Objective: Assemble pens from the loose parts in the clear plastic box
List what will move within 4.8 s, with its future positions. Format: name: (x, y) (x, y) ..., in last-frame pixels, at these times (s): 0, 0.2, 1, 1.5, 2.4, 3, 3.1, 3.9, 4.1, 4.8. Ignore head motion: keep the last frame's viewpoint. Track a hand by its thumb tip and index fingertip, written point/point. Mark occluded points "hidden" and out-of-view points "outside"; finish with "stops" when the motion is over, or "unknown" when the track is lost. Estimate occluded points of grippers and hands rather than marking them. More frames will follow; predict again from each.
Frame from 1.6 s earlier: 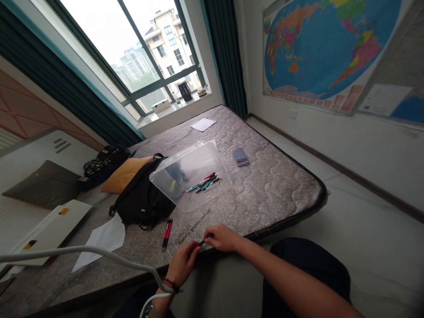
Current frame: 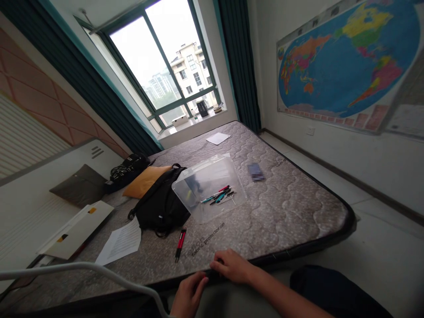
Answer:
red pen with black grip: (207, 275) (206, 275) (206, 281) (206, 271) (222, 243) (221, 246) (222, 246) (222, 245) (222, 244) (233, 225)
left hand: (208, 279)/(210, 279) (206, 282)/(207, 281) (204, 290)/(206, 284) (203, 280)/(206, 273) (221, 266)/(220, 251) (218, 267)/(220, 253) (219, 266)/(220, 253) (219, 266)/(221, 252) (219, 265)/(221, 252) (227, 242)/(228, 233)
right hand: (213, 264)/(216, 270) (215, 269)/(214, 271) (213, 275)/(218, 284) (214, 258)/(218, 266) (223, 229)/(221, 235) (221, 231)/(221, 235) (221, 231)/(221, 235) (221, 230)/(221, 235) (222, 230)/(221, 234) (236, 213)/(234, 216)

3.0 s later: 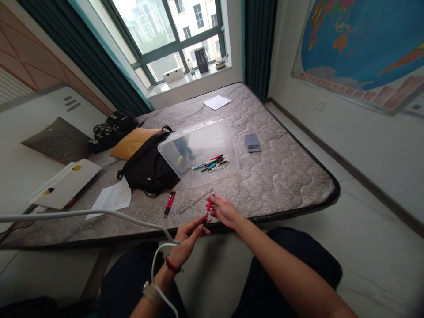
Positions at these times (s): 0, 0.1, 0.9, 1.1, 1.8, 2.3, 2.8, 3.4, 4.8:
red pen with black grip: (208, 209) (208, 209) (209, 208) (209, 208) (221, 192) (228, 188) stops
left hand: (203, 226)/(206, 215) (203, 226)/(206, 215) (204, 225)/(207, 214) (204, 225)/(207, 214) (214, 207)/(216, 198) (217, 172)/(218, 171) (227, 163)/(226, 163) (226, 163)/(225, 164) (225, 169)/(230, 165)
right hand: (209, 196)/(208, 200) (209, 196)/(208, 200) (210, 195)/(209, 199) (210, 195)/(209, 199) (226, 181)/(224, 184) (232, 175)/(229, 179) stops

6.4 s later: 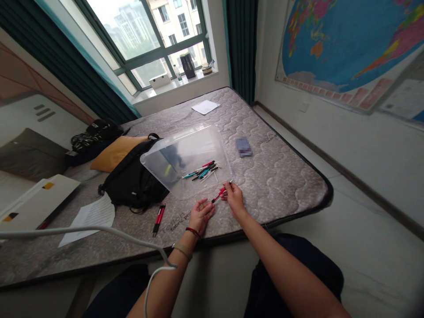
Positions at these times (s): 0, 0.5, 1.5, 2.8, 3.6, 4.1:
left hand: (212, 206)/(206, 201) (212, 206)/(206, 202) (218, 209)/(214, 204) (221, 208)/(217, 209) stops
right hand: (226, 183)/(224, 186) (226, 182)/(224, 186) (220, 186)/(220, 185) (218, 190)/(215, 186) (215, 192)/(215, 188) (217, 192)/(220, 191)

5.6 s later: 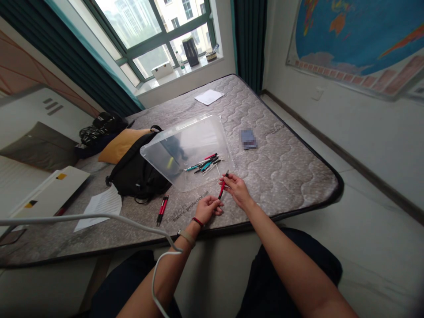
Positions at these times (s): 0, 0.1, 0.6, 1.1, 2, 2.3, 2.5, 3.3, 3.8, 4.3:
red pen with black grip: (223, 188) (223, 188) (222, 188) (219, 185) (163, 207) (168, 206) (168, 210) hidden hidden (165, 209)
left hand: (222, 200)/(219, 202) (222, 200)/(219, 202) (221, 199)/(220, 202) (213, 196)/(211, 197) (168, 206)/(169, 205) (168, 202)/(170, 203) (165, 202)/(163, 197) (166, 205)/(162, 198) (166, 204)/(162, 197) (198, 202)/(201, 192)
right hand: (225, 178)/(224, 176) (225, 178)/(224, 176) (225, 178)/(223, 175) (223, 178)/(224, 179) (195, 217)/(197, 221) (196, 218)/(198, 221) (197, 217)/(198, 220) (197, 216)/(197, 220) stops

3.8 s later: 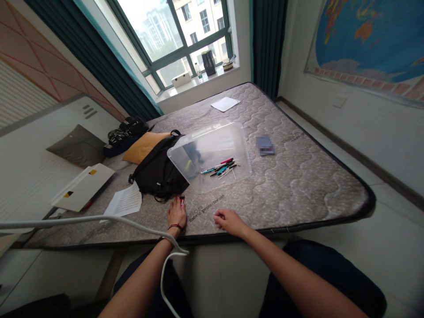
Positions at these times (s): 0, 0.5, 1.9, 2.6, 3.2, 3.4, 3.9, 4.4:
red pen barrel: (227, 162) (227, 162) (228, 162) (220, 177) (210, 201) (208, 200) (206, 199) (208, 207)
left hand: (184, 204)/(180, 197) (215, 204)/(218, 195) (226, 162)/(226, 161) (223, 183)/(219, 182) (207, 207)/(209, 206) (209, 208)/(211, 206) stops
right hand: (215, 218)/(214, 221) (216, 216)/(214, 219) (216, 203)/(219, 208) (217, 204)/(219, 208) (221, 205)/(221, 205) (223, 200)/(224, 202) (228, 199)/(230, 201) (226, 199)/(229, 204)

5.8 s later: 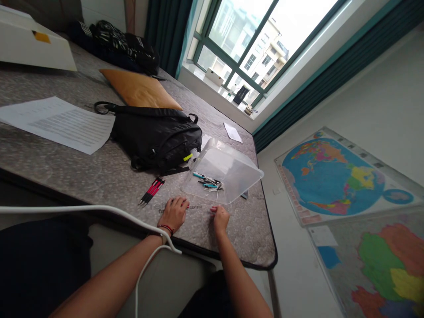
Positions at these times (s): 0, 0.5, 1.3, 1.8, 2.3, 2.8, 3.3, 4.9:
thin white pen refill: (217, 196) (217, 196) (214, 189) (213, 186) (214, 187) (195, 208) (192, 206) hidden
right hand: (220, 205)/(213, 207) (225, 190)/(220, 188) (217, 187)/(214, 188) (216, 186)/(215, 188) (214, 189)/(214, 189) (193, 207)/(194, 209) (191, 207)/(192, 205) (212, 186)/(213, 185)

